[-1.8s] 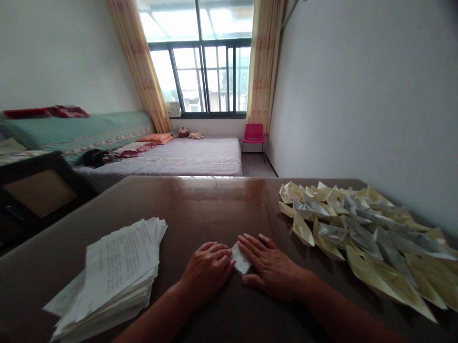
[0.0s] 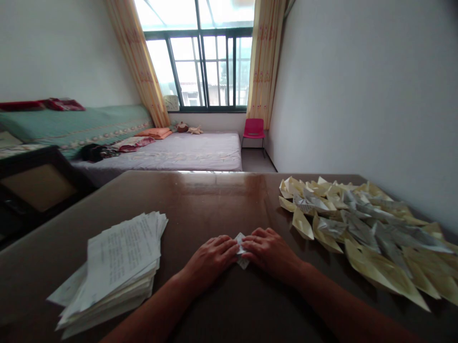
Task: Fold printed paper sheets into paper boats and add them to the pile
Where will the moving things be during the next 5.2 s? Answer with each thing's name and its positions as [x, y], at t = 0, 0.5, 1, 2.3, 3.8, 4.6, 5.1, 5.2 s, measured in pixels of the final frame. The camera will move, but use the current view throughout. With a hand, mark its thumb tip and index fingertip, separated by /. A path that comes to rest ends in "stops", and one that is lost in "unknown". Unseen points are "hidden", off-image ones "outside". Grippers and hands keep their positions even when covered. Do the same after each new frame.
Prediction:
folded printed paper boat: [241, 251] [244, 252] [243, 251] [242, 251] [243, 246] [244, 241] stops
left hand: [237, 259]/[241, 249] [236, 255]/[239, 255] [234, 245]/[237, 236] [227, 262]/[228, 263] [238, 258]/[241, 258] [235, 241]/[239, 235] [236, 252]/[246, 242] [236, 253]/[246, 243]
right hand: [244, 256]/[241, 249] [252, 251]/[250, 251] [250, 240]/[251, 241] [253, 246]/[257, 248] [252, 254]/[249, 252] [252, 239]/[253, 237] stops

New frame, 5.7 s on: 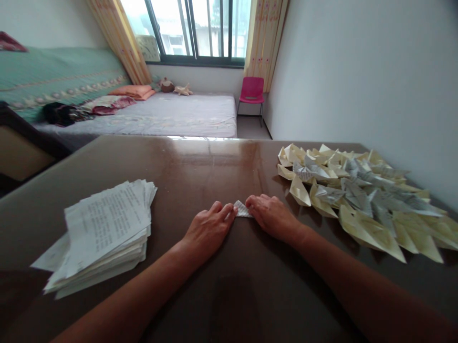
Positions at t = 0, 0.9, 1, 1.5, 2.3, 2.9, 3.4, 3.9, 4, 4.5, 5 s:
folded printed paper boat: [240, 210] [238, 210] [240, 209] [237, 214] [233, 203] [233, 211] [232, 217] [234, 217] [233, 218] [236, 218] [237, 217]
left hand: [228, 223]/[238, 210] [222, 222]/[227, 216] [224, 219]/[230, 215] [222, 215]/[230, 209] [227, 206]/[226, 195] [230, 212]/[234, 198] [235, 216]/[242, 202] [234, 224]/[240, 198] [233, 223]/[240, 199] [228, 227]/[243, 203] [228, 222]/[231, 216]
right hand: [251, 210]/[249, 208] [254, 217]/[252, 216] [244, 214]/[242, 194] [246, 213]/[240, 202] [243, 205]/[242, 197] [240, 214]/[235, 204] [237, 222]/[233, 214] [241, 220]/[234, 213] [240, 222]/[234, 213] [246, 224]/[237, 207] [246, 219]/[241, 211]

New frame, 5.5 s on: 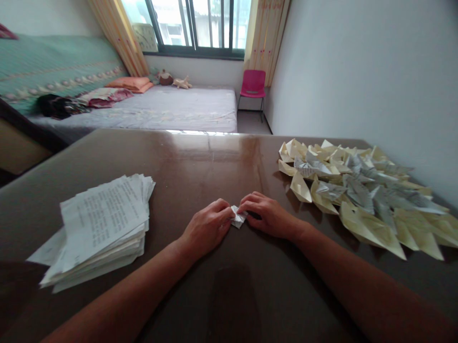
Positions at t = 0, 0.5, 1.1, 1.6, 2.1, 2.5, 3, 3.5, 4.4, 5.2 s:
folded printed paper boat: [237, 217] [234, 217] [234, 217] [233, 215] [234, 215] [235, 216] [236, 210] [235, 195] [233, 198] [235, 212]
left hand: [231, 220]/[235, 220] [227, 227]/[233, 221] [233, 230]/[237, 226] [230, 238]/[234, 231] [233, 225]/[234, 200] [232, 212]/[233, 211] [226, 205]/[227, 207] [215, 194]/[213, 196] [225, 205]/[220, 207] [231, 214]/[229, 204]
right hand: [248, 217]/[238, 216] [245, 223]/[236, 220] [242, 224]/[236, 220] [239, 236]/[235, 230] [240, 222]/[236, 204] [239, 213]/[237, 212] [245, 204]/[243, 208] [255, 187]/[256, 190] [250, 192]/[250, 195] [241, 215]/[237, 212]

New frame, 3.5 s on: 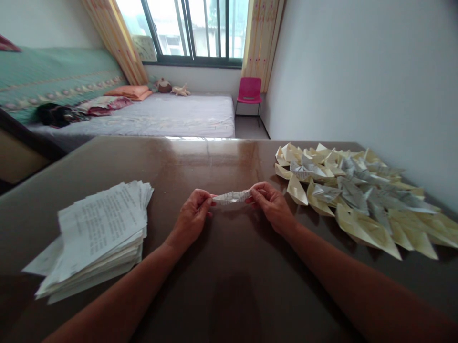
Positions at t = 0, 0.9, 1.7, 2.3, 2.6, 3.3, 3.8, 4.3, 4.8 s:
folded printed paper boat: [233, 199] [230, 202] [233, 216] [232, 212] [229, 213] [232, 209] [228, 203] [269, 168] [363, 159]
left hand: [213, 199]/[211, 201] [222, 209]/[218, 212] [229, 219]/[226, 209] [225, 214]/[223, 214] [226, 216]/[224, 216] [219, 215]/[219, 213] [221, 209]/[223, 198] [215, 207]/[217, 196] [220, 209]/[222, 204]
right hand: [251, 191]/[253, 194] [247, 196]/[247, 199] [238, 219]/[234, 216] [241, 213]/[237, 215] [238, 215]/[235, 212] [246, 213]/[245, 214] [246, 203]/[241, 203] [281, 177]/[277, 176] [369, 162]/[363, 160]

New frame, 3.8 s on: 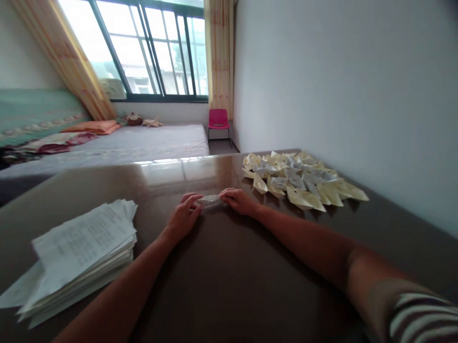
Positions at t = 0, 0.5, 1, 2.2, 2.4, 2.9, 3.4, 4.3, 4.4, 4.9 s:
folded printed paper boat: [209, 201] [235, 169] [295, 155] hidden hidden hidden hidden hidden hidden hidden
left hand: [203, 206]/[205, 198] [199, 206]/[199, 199] [203, 208]/[204, 206] [116, 246]/[108, 232] unknown
right hand: [223, 198]/[220, 200] [245, 173]/[243, 175] [298, 156]/[296, 156] [235, 213]/[234, 214] stops

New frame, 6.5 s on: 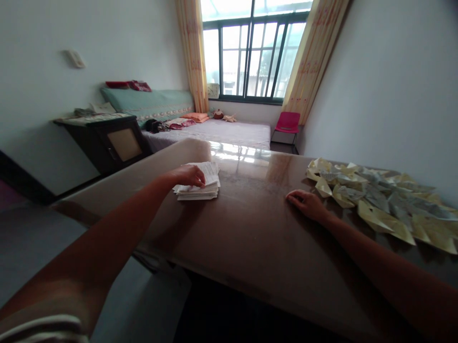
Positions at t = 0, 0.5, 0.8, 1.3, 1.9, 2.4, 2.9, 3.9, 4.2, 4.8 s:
printed white paper sheet: [199, 174] [198, 174] [198, 174] [254, 185] [267, 182] stops
left hand: [203, 187]/[203, 186] [204, 188]/[203, 186] [202, 184]/[202, 184] [253, 198]/[254, 198] [258, 188]/[258, 181] [255, 187]/[259, 180] [253, 186]/[256, 184] [268, 203]/[271, 194] [266, 203]/[269, 195] [253, 194]/[258, 194]
right hand: [289, 198]/[287, 199] [290, 198]/[287, 199] [290, 198]/[287, 199] [281, 200]/[277, 181] [278, 187]/[280, 194] [275, 188]/[272, 183] [274, 186]/[271, 186] [275, 189]/[268, 185] [280, 201]/[273, 195] [279, 197]/[275, 189]

